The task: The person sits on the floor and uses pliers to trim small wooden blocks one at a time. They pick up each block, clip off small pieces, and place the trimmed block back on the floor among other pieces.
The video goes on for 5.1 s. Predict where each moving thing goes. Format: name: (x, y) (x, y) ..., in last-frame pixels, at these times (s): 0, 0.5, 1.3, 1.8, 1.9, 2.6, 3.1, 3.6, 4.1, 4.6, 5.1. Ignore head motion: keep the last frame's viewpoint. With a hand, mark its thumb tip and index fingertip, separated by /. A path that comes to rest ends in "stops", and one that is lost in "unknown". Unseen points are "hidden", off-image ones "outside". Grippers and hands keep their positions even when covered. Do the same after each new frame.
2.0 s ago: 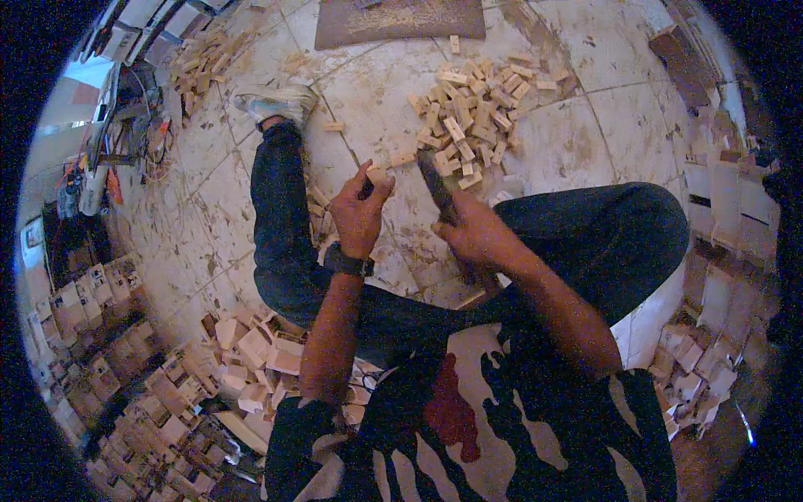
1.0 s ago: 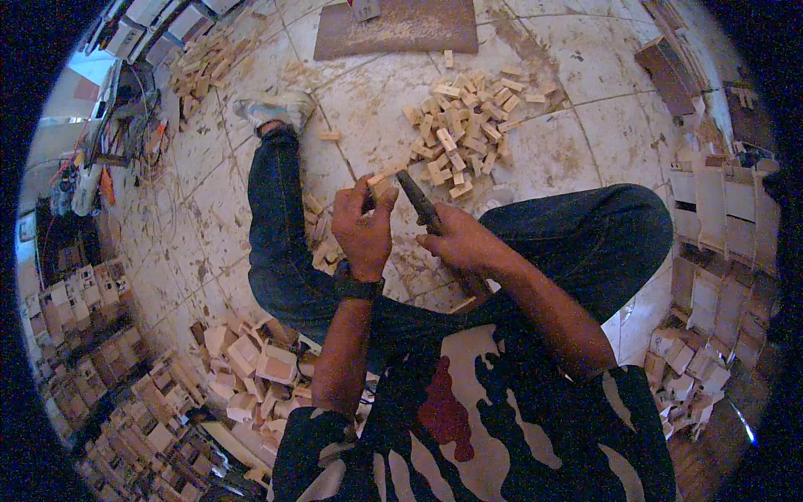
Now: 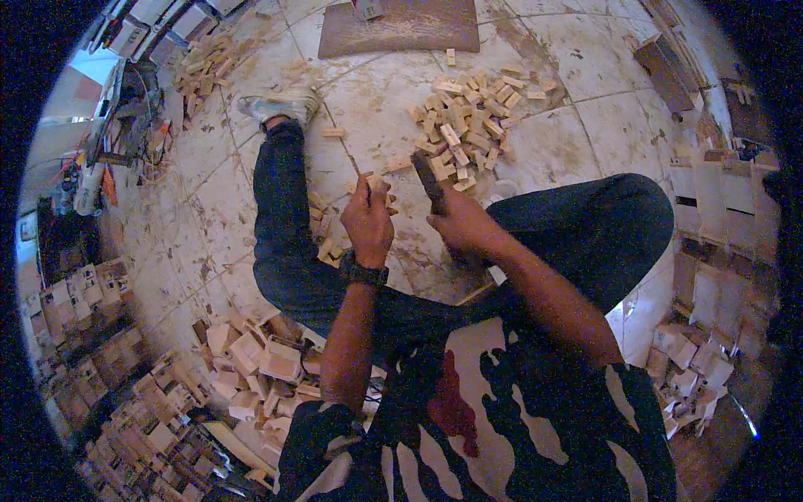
pliers with brown handles: (443, 211) (431, 228) (436, 228) (444, 218) (439, 217) (432, 229) (436, 227) (441, 219) (435, 227) (439, 229) (431, 234)
small wooden block: (375, 186) (381, 185) (386, 186) (380, 185) (374, 186) (382, 185) (388, 188) (383, 188) (388, 192) (395, 194) (369, 191)
left hand: (383, 184)/(374, 173) (382, 190)/(374, 172) (390, 188)/(381, 174) (384, 189)/(375, 174) (380, 190)/(372, 174) (383, 191)/(374, 174) (391, 190)/(384, 178) (385, 191)/(376, 177) (386, 200)/(381, 183) (383, 201)/(390, 183) (366, 221)/(383, 202)
right hand: (431, 222)/(434, 201) (415, 241)/(411, 229) (426, 240)/(423, 213) (430, 231)/(428, 206) (425, 234)/(424, 214) (418, 246)/(408, 228) (431, 239)/(424, 214) (432, 228)/(431, 210) (423, 242)/(431, 226) (426, 243)/(431, 223) (422, 254)/(423, 239)

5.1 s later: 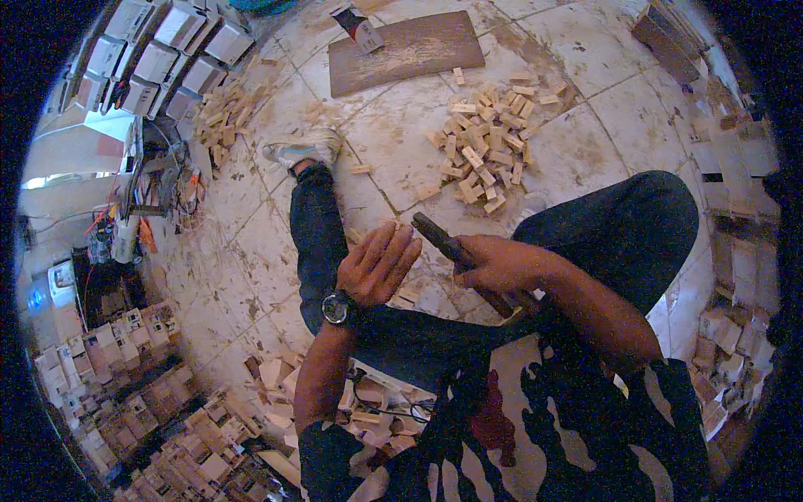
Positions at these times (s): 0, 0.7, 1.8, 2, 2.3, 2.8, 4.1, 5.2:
pliers with brown handles: (465, 261) (465, 261) (505, 192) (526, 174) (552, 160) (596, 152) (560, 167) (479, 258)
small wooden block: (400, 228) hidden (401, 228) (412, 226) (460, 170) hidden hidden hidden
small wooden block: hidden hidden hidden hidden hidden hidden (430, 234) (408, 233)
left hand: (401, 257)/(415, 238) (400, 251)/(412, 231) (393, 217)/(400, 212) (403, 212)/(410, 211) (456, 189)/(452, 181) (386, 262)/(372, 260) (429, 232)/(423, 224) (385, 229)/(416, 213)
right hand: (459, 282)/(458, 267) (459, 279)/(455, 257) (488, 205)/(490, 187) (504, 186)/(505, 170) (530, 163)/(531, 143) (579, 140)/(581, 119) (538, 167)/(539, 144) (466, 276)/(464, 259)

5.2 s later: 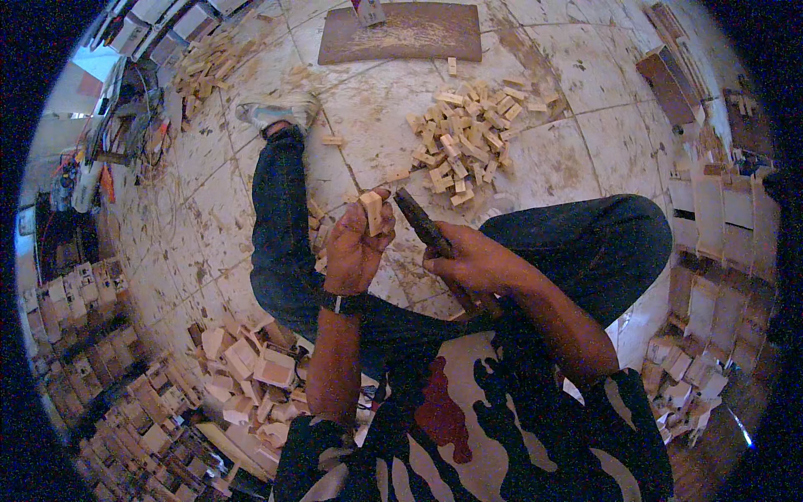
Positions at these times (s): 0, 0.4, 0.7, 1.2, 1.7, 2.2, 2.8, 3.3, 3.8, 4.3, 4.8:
pliers with brown handles: (442, 248) (444, 249) (456, 228) (433, 243) (438, 238) (440, 235) (435, 254) (432, 253) (437, 254) (433, 251) (435, 248)
small wooden block: (373, 212) (374, 213) (391, 207) (357, 211) (371, 208) (380, 213) (366, 221) (365, 221) (369, 220) stops
left hand: (350, 204)/(384, 193) (355, 206)/(384, 197) (361, 201)/(384, 185) (333, 203)/(365, 190) (343, 197)/(375, 186) (365, 201)/(384, 202) (350, 213)/(373, 202) (350, 213)/(369, 201) (353, 214)/(376, 203) (353, 210)/(374, 195) (359, 211)/(379, 196)
right hand: (426, 265)/(426, 248) (428, 263)/(427, 239) (446, 241)/(453, 220) (419, 264)/(413, 243) (422, 251)/(424, 228) (429, 237)/(430, 218) (419, 275)/(411, 247) (419, 278)/(406, 251) (426, 278)/(415, 250) (423, 276)/(408, 246) (425, 269)/(416, 241)

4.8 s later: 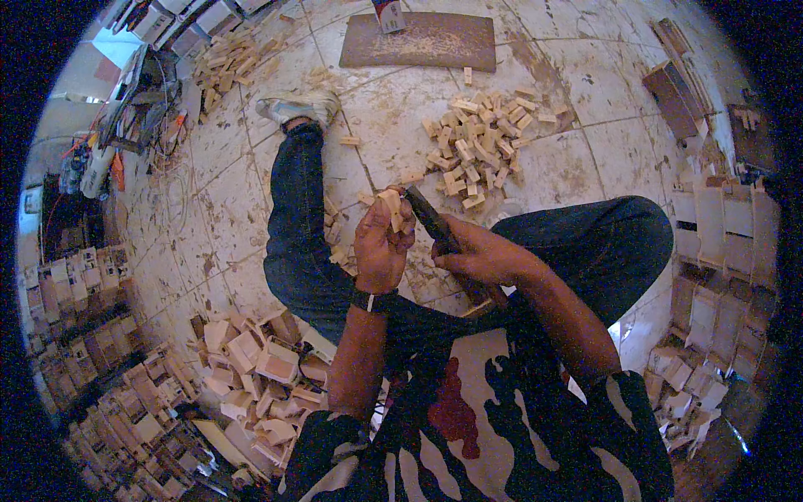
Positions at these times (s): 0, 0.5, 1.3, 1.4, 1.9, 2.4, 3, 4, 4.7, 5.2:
pliers with brown handles: (449, 243) (446, 239) (481, 208) (505, 188) (520, 176) (509, 180) (504, 185) (483, 199) (455, 217) (451, 211)
small wooden block: (393, 210) (397, 211) (389, 216) (417, 201) hidden hidden hidden hidden hidden hidden
left hand: (379, 203)/(398, 190) (388, 201)/(406, 204) (376, 204)/(401, 197) (425, 202)/(425, 193) (351, 233)/(341, 227) (341, 218)/(329, 212) (344, 228)/(332, 218) (344, 215)/(333, 218) (352, 217)/(347, 218) (399, 188)/(401, 186)
right hand: (440, 263)/(431, 236) (436, 254)/(438, 232) (464, 217)/(469, 198) (486, 195)/(491, 179) (500, 178)/(507, 154) (488, 190)/(492, 172) (484, 189)/(489, 175) (465, 204)/(474, 187) (440, 223)/(449, 203) (426, 207)/(436, 203)

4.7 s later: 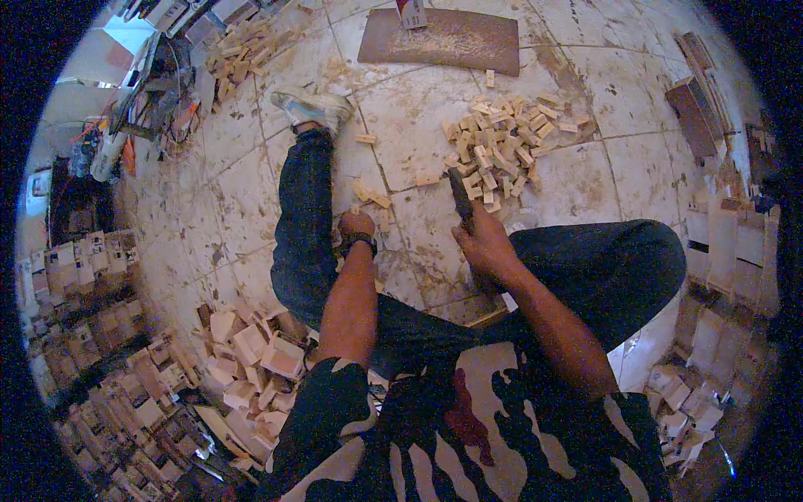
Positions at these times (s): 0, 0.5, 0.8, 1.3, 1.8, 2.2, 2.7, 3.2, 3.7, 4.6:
pliers with brown handles: (469, 226) (466, 220) (468, 215) (469, 223) (465, 229) (469, 230) (469, 229) (473, 220) (466, 247) (458, 262)
small wooden block: hidden (414, 199) (409, 206) (400, 202) (412, 200) (414, 201) (420, 202) (440, 206) (385, 217) (393, 226)
left hand: (364, 215)/(360, 215) (415, 193)/(417, 190) (437, 205)/(434, 194) (415, 199)/(414, 182) (420, 205)/(414, 195) (422, 204)/(404, 197) (423, 206)/(405, 197) (446, 206)/(427, 189) (359, 202)/(393, 205) (370, 205)/(403, 217)
right hand: (454, 231)/(464, 211) (440, 215)/(451, 210) (444, 212)/(451, 216) (448, 221)/(459, 230) (440, 232)/(451, 239) (443, 229)/(453, 235) (446, 228)/(456, 234) (448, 215)/(462, 219) (459, 267)/(449, 243) (456, 283)/(438, 257)

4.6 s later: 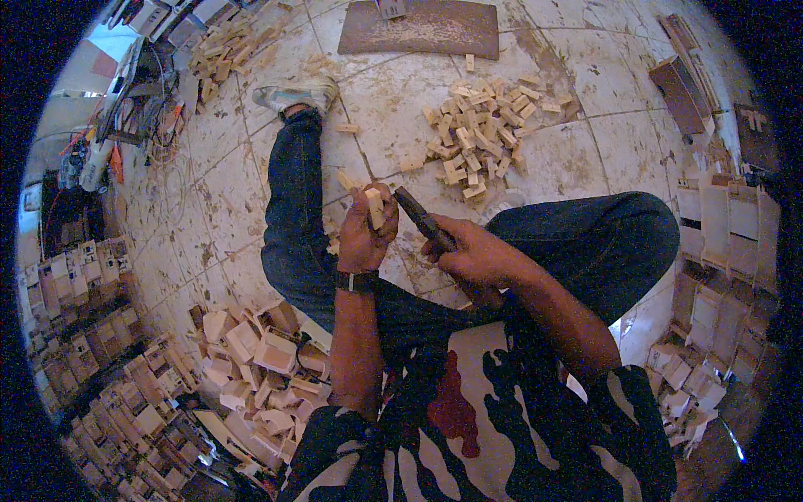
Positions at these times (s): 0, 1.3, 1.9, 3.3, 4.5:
small wooden block: (375, 208) (383, 199) stops
left hand: (351, 188)/(385, 199) (369, 181)/(391, 173) (376, 184)/(398, 176) (362, 185)/(381, 164) (365, 185)/(390, 172)
right hand: (443, 264)/(423, 239) (438, 245)/(432, 219) (429, 259)/(422, 242) (436, 260)/(415, 230) (435, 253)/(422, 221)

